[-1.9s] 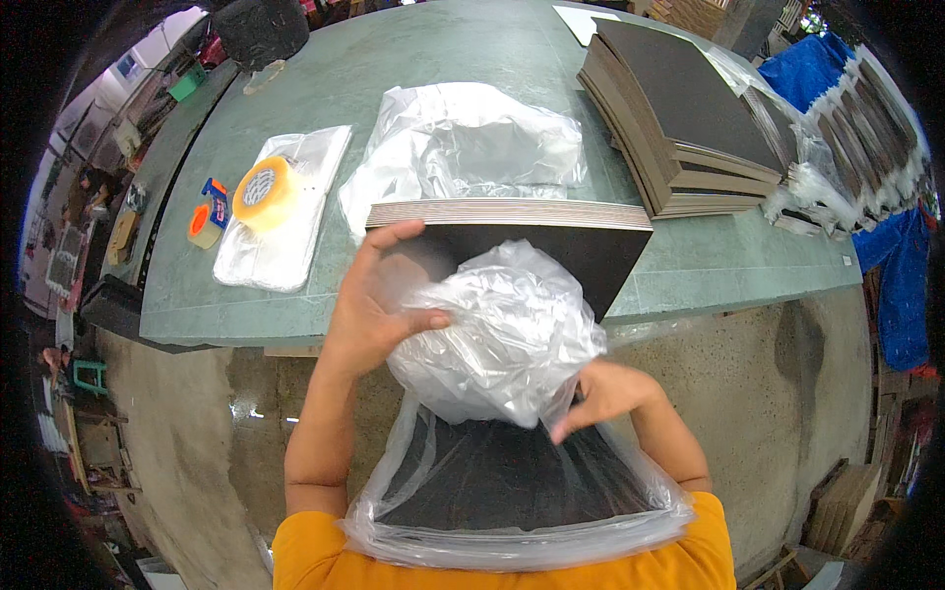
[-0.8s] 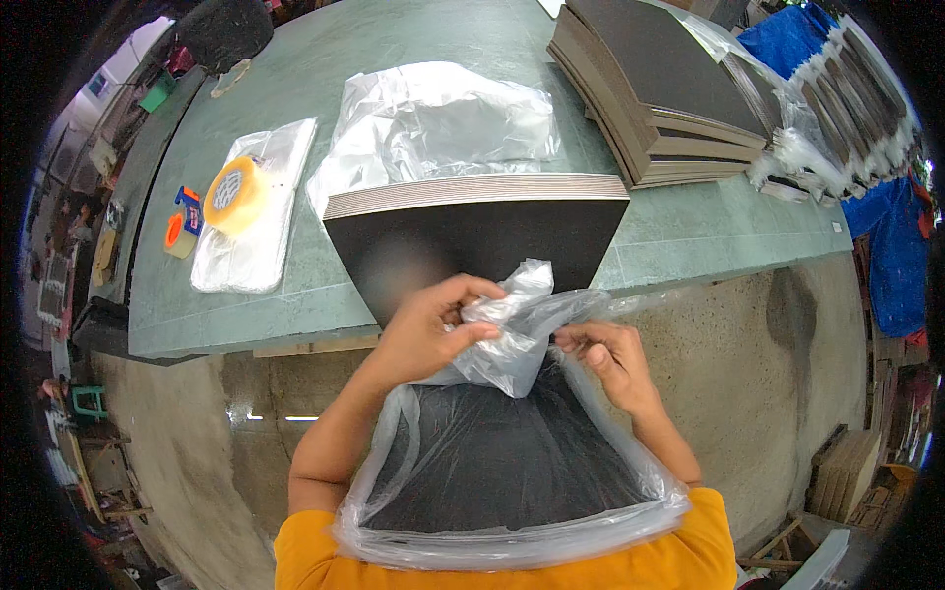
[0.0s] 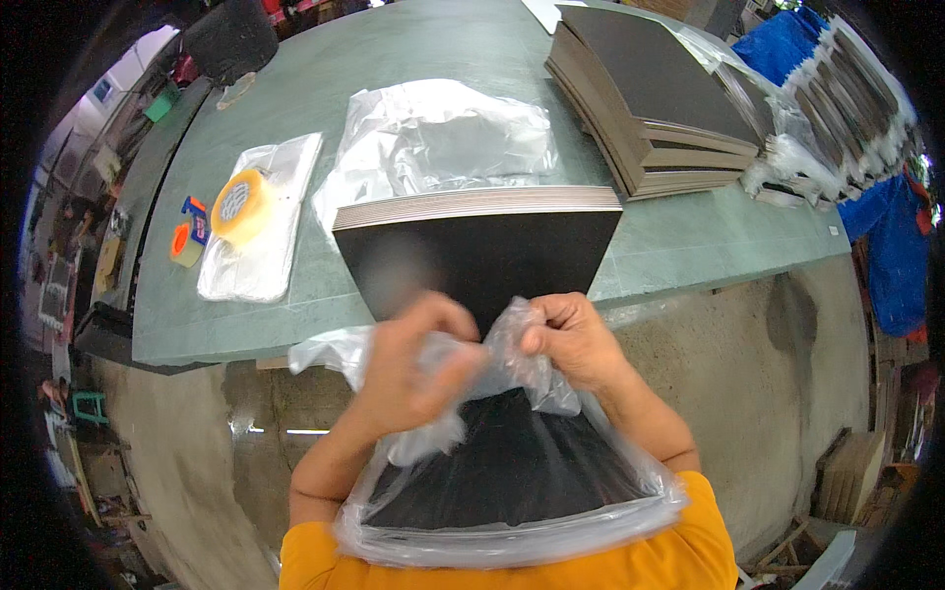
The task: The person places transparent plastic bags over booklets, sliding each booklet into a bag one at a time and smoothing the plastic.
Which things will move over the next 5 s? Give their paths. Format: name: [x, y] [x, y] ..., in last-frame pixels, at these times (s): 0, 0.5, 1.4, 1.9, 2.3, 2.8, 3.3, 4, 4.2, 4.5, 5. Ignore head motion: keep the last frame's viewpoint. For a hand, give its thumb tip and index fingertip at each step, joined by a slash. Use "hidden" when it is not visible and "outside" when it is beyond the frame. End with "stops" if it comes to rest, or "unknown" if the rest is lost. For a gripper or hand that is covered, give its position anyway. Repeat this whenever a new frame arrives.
black and white booklet: [480, 263] [480, 263] [480, 263] [480, 263] [480, 263] [471, 350] [511, 428] [496, 436] [488, 445] [501, 469] [500, 462]
bunch of clear plastic bags: [384, 376] [344, 394] [427, 406] [356, 427] [358, 359] [329, 392] [376, 416] [363, 423] [357, 425] [374, 399] [478, 364]
clear plastic bag: [524, 357] [501, 361] [522, 331] [514, 368] [447, 290] [467, 336] [510, 428] [496, 436] [488, 445] [501, 469] [500, 462]
left hand: [449, 350]/[444, 343] [364, 306]/[358, 313] [474, 322]/[480, 332] [422, 445]/[424, 432] [336, 293]/[329, 277] [330, 347]/[339, 300] [399, 376]/[402, 378] [417, 376]/[413, 367] [387, 380]/[382, 370] [486, 427]/[479, 428] [482, 331]/[474, 266]
right hand: [526, 335]/[531, 348] [541, 338]/[531, 336] [570, 330]/[535, 320] [587, 395]/[578, 369] [635, 283]/[626, 244] [656, 329]/[642, 294] [566, 353]/[566, 355] [540, 394]/[533, 380] [569, 396]/[549, 384] [516, 435]/[505, 404] [498, 371]/[488, 315]

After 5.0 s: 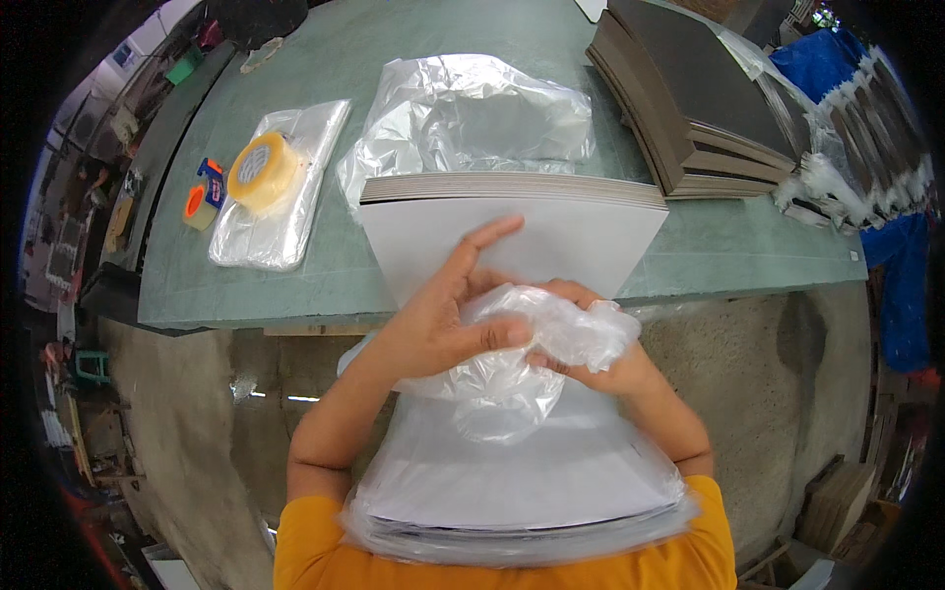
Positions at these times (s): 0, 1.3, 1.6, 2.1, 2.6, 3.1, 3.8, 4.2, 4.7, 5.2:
bunch of clear plastic bags: [509, 354] [451, 348] [348, 338] [388, 339] [369, 354] [376, 341] [374, 351] [372, 347] [381, 350] [375, 317]
clear plastic bag: hidden [579, 333] [522, 338] [541, 348] [511, 327] [553, 319] [536, 327] [540, 331] [556, 335] [629, 336]
left hand: [520, 320]/[516, 250] [396, 338]/[407, 324] [303, 308]/[292, 286] [544, 358]/[523, 357] [425, 297]/[415, 280] [537, 335]/[513, 328] [525, 330]/[512, 332] [522, 335]/[516, 324] [519, 335]/[506, 324] [555, 403]/[541, 384]
right hand: [528, 363]/[523, 303] [676, 289]/[667, 294] [622, 333]/[614, 332] [576, 336]/[567, 341] [597, 321]/[586, 316] [574, 336]/[573, 325] [608, 307]/[578, 333] [553, 315]/[533, 317] [578, 297]/[567, 313] [642, 333]/[629, 288]

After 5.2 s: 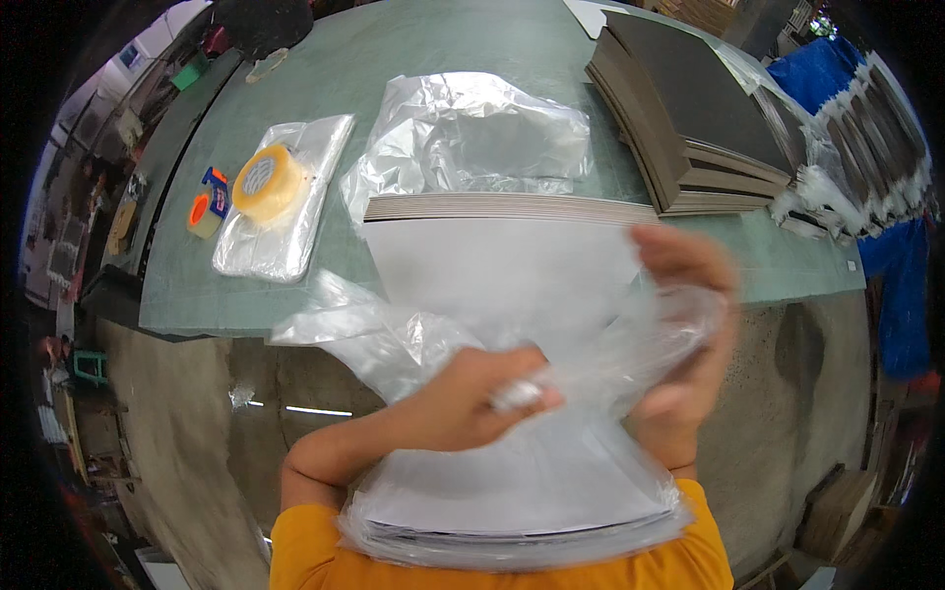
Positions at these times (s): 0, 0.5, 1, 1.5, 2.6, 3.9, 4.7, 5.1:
black and white booklet: [505, 273] [505, 273] [505, 273] [505, 273] [512, 351] [516, 480] stops
bunch of clear plastic bags: [376, 332] [410, 405] [432, 384] [352, 353] [378, 420] [495, 357] [360, 331] [429, 371]
clear plastic bag: [620, 351] [591, 416] [595, 379] [475, 279] [511, 350] [516, 480] stops
clear plastic bag: hidden hidden hidden hidden hidden hidden [512, 372] [535, 341]
left hand: [550, 415]/[536, 397] [487, 390]/[482, 394] [475, 459]/[477, 447] [334, 277]/[325, 260] [410, 380]/[420, 369] [472, 323]/[454, 243] [312, 300]/[314, 299] [406, 338]/[403, 334]
right hand: [631, 348]/[619, 305] [598, 420]/[575, 433] [626, 349]/[622, 328] [679, 278]/[684, 236] [586, 365]/[582, 355] [532, 405]/[522, 376] [608, 345]/[597, 337] [623, 319]/[611, 325]

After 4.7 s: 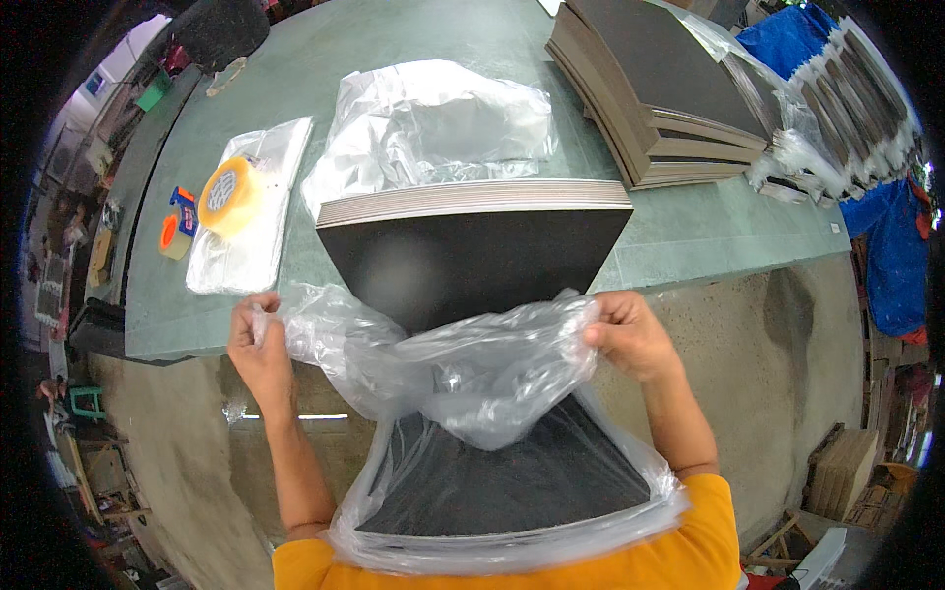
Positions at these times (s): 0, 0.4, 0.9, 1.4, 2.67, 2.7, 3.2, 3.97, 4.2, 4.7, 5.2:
black and white booklet: [475, 263] [475, 263] [475, 263] [475, 263] [475, 263] [475, 263] [475, 263] [475, 310] [470, 345] [496, 400] [503, 447]
bunch of clear plastic bags: [332, 336] [405, 371] [352, 365] [366, 373] [382, 365] [376, 370] [353, 367] [330, 373] [308, 396] [321, 380] [328, 377]
clear plastic bag: [487, 366] [507, 332] [504, 371] [504, 369] [514, 411] [520, 390] [493, 354] [457, 306] [459, 344] [493, 400] [501, 447]
left hand: [282, 310]/[284, 309] [378, 340]/[376, 336] [507, 379]/[490, 373] [498, 361]/[483, 367] [450, 447]/[453, 432] [440, 432]/[440, 420] [402, 427]/[401, 419] [312, 308]/[325, 273] [315, 357]/[318, 327] [394, 375]/[394, 367] [459, 382]/[451, 384]
right hand: [586, 330]/[574, 323] [599, 302]/[587, 309] [512, 331]/[515, 353] [524, 333]/[519, 347] [565, 402]/[563, 387] [577, 388]/[576, 376] [623, 277]/[633, 265] [659, 295]/[662, 260] [668, 334]/[663, 303] [571, 342]/[567, 340] [521, 391]/[522, 370]

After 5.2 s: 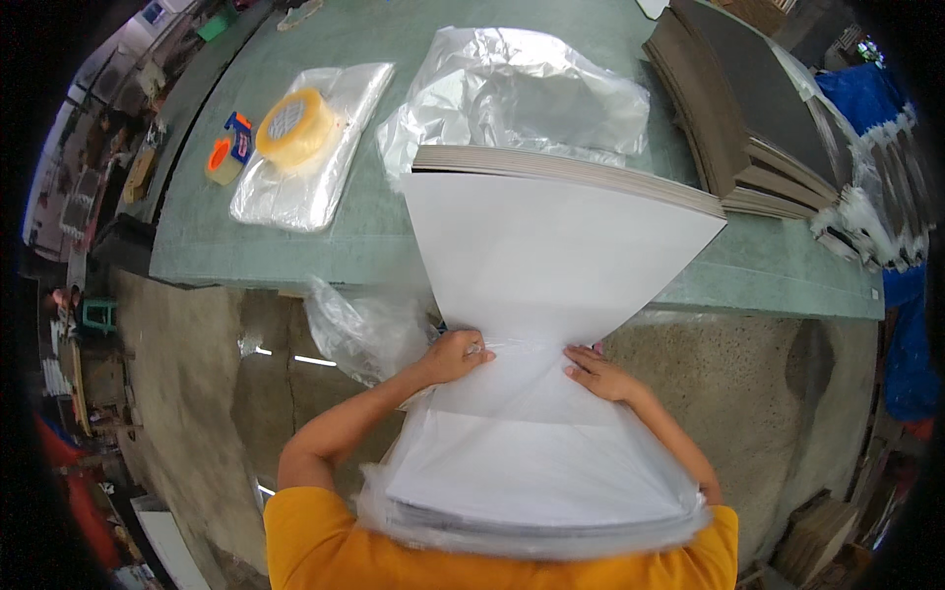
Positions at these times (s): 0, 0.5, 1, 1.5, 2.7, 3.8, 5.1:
black and white booklet: [532, 435] [542, 456] [542, 456] [542, 456] [542, 456] [542, 456] hidden
bunch of clear plastic bags: [366, 332] [508, 367] [510, 317] [444, 328] hidden [393, 309] [373, 332]
clear plastic bag: [532, 435] [543, 460] [543, 460] [543, 460] [543, 460] [543, 460] hidden
clear plastic bag: hidden hidden hidden [557, 286] [605, 362] [557, 333] [547, 455]
left hand: [502, 361]/[492, 361] [486, 250]/[484, 254] [518, 270]/[493, 284] [557, 328]/[543, 322] [523, 271]/[534, 274] [432, 358]/[418, 355] [435, 393]/[447, 387]
right hand: [560, 381]/[562, 361] [564, 391]/[559, 384] [560, 393]/[552, 373] [591, 319]/[588, 329] [669, 352]/[629, 320] [703, 334]/[702, 311] [665, 388]/[640, 384]

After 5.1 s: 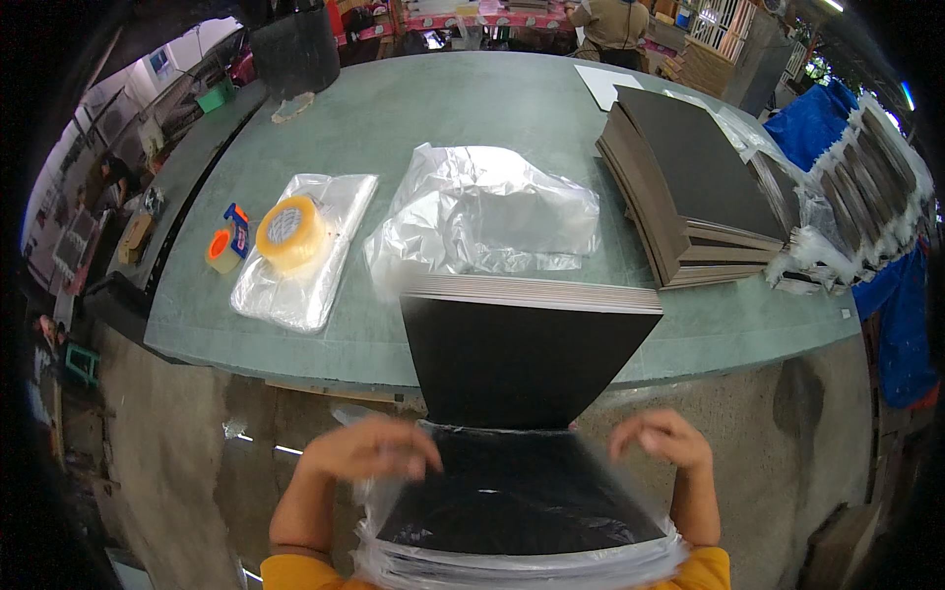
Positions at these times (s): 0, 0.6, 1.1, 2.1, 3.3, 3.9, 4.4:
black and white booklet: [520, 358] [520, 358] [520, 358] [520, 358] [520, 358] [520, 358] [515, 385]
bunch of clear plastic bags: [362, 425] [525, 423] [496, 410] [503, 427] [516, 443] [520, 430] [515, 343]
left hand: [419, 476]/[430, 471] [559, 399]/[563, 349] [499, 386]/[499, 338] [524, 396]/[516, 389] [503, 406]/[508, 424] [447, 478]/[434, 461] [365, 350]/[399, 290]
right hand: [629, 453]/[605, 453] [515, 434]/[509, 404] [555, 413]/[552, 408] [538, 407]/[542, 406] [559, 490]/[531, 474] [632, 441]/[625, 420] [671, 354]/[653, 309]

